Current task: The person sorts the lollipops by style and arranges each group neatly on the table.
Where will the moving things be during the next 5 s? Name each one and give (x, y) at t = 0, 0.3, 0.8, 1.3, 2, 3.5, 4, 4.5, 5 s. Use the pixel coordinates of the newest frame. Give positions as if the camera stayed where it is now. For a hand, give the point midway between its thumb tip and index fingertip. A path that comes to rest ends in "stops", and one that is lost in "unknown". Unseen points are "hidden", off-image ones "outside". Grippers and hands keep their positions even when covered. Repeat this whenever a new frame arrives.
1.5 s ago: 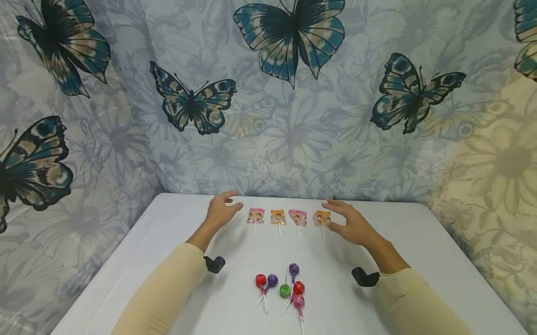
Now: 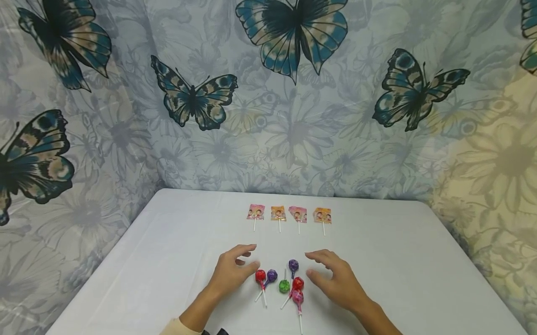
red round lollipop: (261, 277) (261, 277) (261, 277) (260, 275) (254, 264) (246, 239) (245, 229) (245, 234) (245, 236)
red round lollipop: (298, 284) (298, 284) (298, 284) (295, 282) (295, 282) (299, 273) stops
left hand: (266, 255) (266, 262) (270, 271) (269, 272) (264, 263) (255, 237) (253, 227) (253, 233) (254, 234)
right hand: (312, 265) (309, 271) (306, 278) (304, 280) (305, 280) (307, 271) stops

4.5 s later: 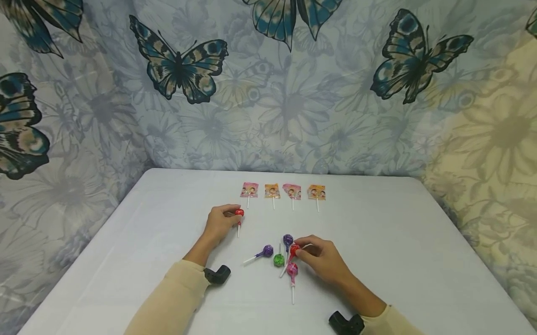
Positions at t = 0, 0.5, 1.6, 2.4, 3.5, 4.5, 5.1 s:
red round lollipop: (294, 250) (294, 250) (299, 245) (288, 209) (256, 212) (255, 218) (256, 218)
right hand: (303, 250) (303, 249) (307, 243) (294, 206) (261, 209) (260, 215) (265, 207)

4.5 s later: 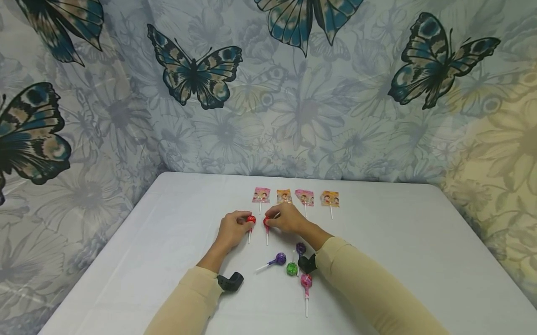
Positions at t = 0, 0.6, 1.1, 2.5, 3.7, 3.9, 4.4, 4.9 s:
purple round lollipop: (300, 248) (300, 248) (300, 248) (302, 248) (307, 240) (307, 239) (308, 235) (304, 226)
right hand: (272, 221) (278, 213) (289, 212) (306, 247) (313, 239) (313, 238) (315, 235) (310, 225)

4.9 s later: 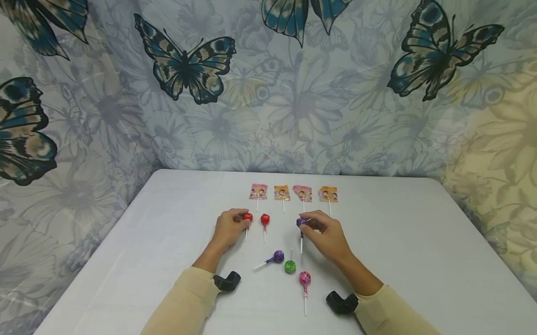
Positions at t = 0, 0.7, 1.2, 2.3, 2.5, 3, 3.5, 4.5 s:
purple round lollipop: (301, 223) (283, 217) (281, 220) stops
right hand: (308, 223) (289, 216) (287, 219) (296, 212) (300, 212) (313, 229) (318, 245) (310, 275)

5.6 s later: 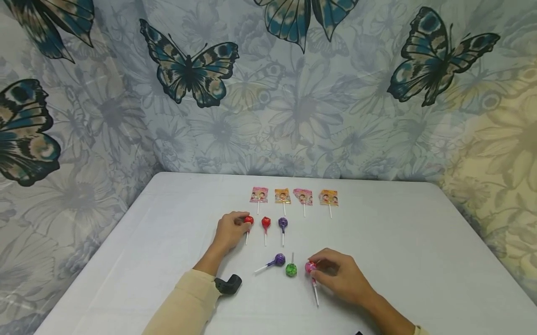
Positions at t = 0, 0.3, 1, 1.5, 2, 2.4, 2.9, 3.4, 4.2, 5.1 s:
pink round lollipop: (310, 269) (312, 261) (314, 237) (306, 224) (301, 221) (301, 222) stops
right hand: (318, 270) (318, 262) (321, 238) (313, 224) (307, 221) (307, 221) (306, 223) (306, 223) (313, 220) (315, 240)

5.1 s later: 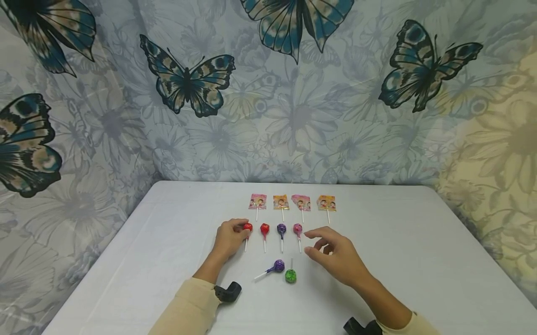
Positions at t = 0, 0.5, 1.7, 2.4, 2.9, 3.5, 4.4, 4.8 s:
green round lollipop: (290, 275) (290, 275) (290, 276) (292, 272) (295, 266) (296, 263) (301, 255) (300, 254)
right hand: (312, 244) (305, 257) (297, 276) (299, 275) (301, 266) (303, 263) (304, 256) (307, 255)

